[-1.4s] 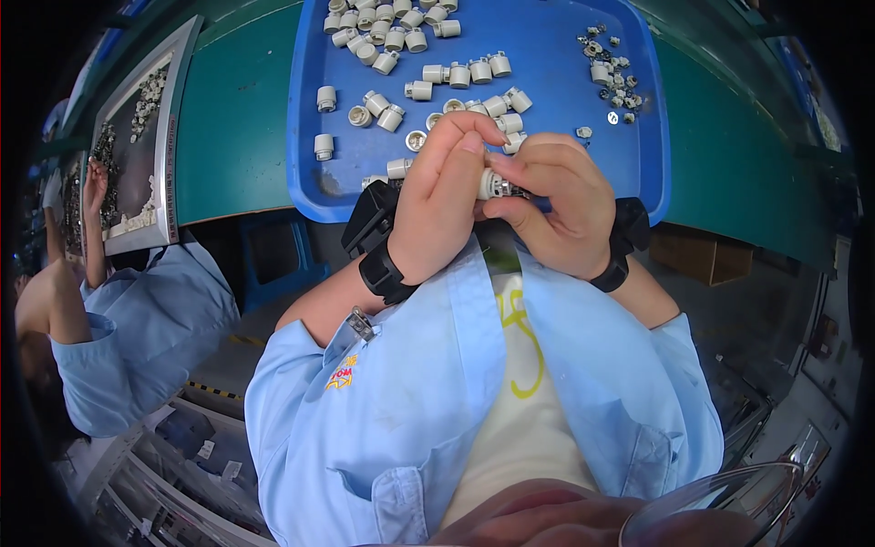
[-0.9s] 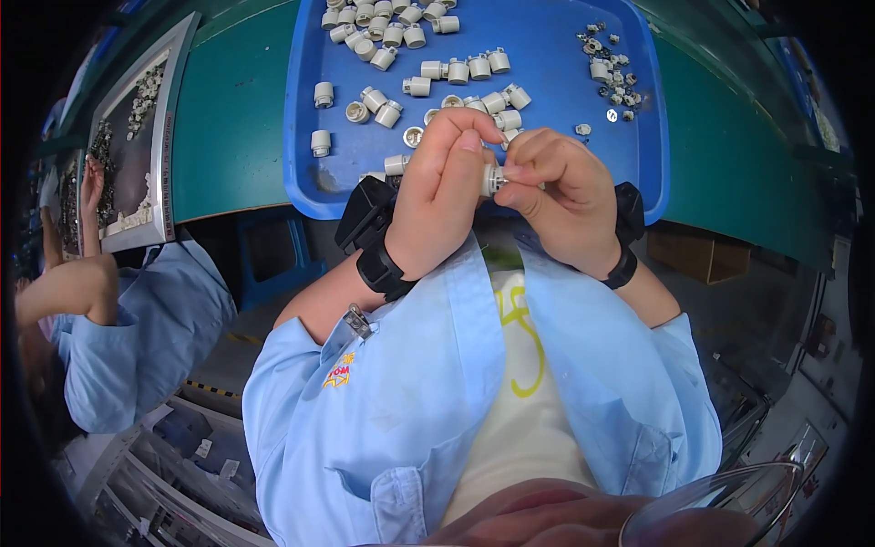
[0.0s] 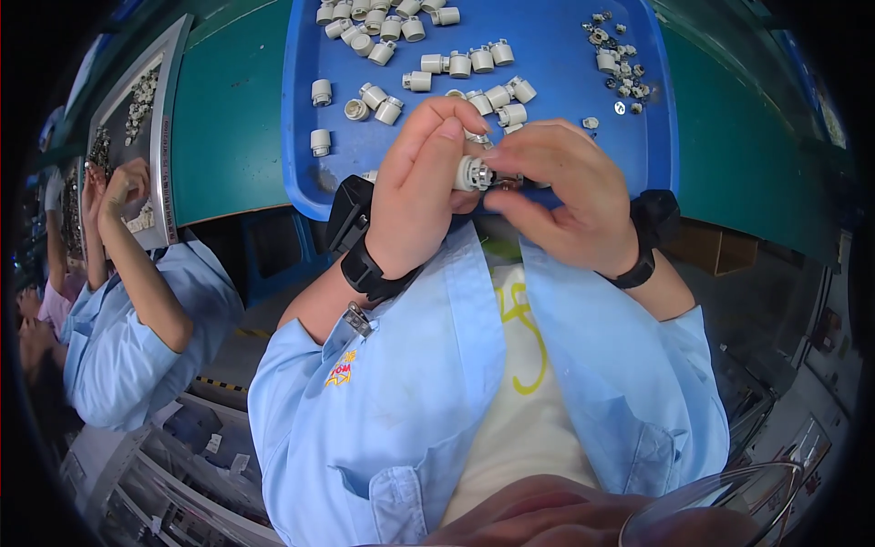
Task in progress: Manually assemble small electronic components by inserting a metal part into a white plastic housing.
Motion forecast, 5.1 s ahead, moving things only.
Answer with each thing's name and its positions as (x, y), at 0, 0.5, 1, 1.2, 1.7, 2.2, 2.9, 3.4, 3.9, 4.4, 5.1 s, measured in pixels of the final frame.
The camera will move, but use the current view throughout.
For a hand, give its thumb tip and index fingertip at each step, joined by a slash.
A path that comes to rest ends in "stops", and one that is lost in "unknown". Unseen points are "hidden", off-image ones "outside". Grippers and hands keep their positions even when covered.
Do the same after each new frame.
white plastic housing: (465, 174) (502, 192) (542, 171) (565, 167) (571, 158) (553, 154) (525, 131) (538, 142) (533, 162) (528, 183) (535, 170)
round metal disc: (488, 175) (524, 197) (585, 173) (614, 162) (617, 162) (602, 141) (581, 116) (580, 137) (577, 160) (579, 172) (589, 170)
small white insert with metal contacts: (479, 175) (513, 195) (552, 169) (587, 176) (592, 164) (573, 156) (555, 124) (570, 128) (553, 159) (549, 158) (569, 173)
left hand: (453, 124)/(480, 126) (487, 138)/(509, 140) (520, 135)/(541, 129) (564, 182)/(566, 137) (584, 197)/(577, 140) (558, 168)/(557, 136) (547, 141)/(551, 114) (536, 139)/(549, 121) (534, 155)/(545, 149) (532, 153)/(542, 159) (520, 141)/(537, 148)
right hand: (500, 198)/(507, 164) (536, 200)/(547, 181) (568, 215)/(590, 167) (595, 220)/(637, 153) (607, 185)/(624, 164) (600, 154)/(597, 151) (575, 135)/(565, 130) (579, 147)/(563, 119) (557, 177)/(559, 144) (564, 185)/(573, 152) (575, 189)/(575, 159)

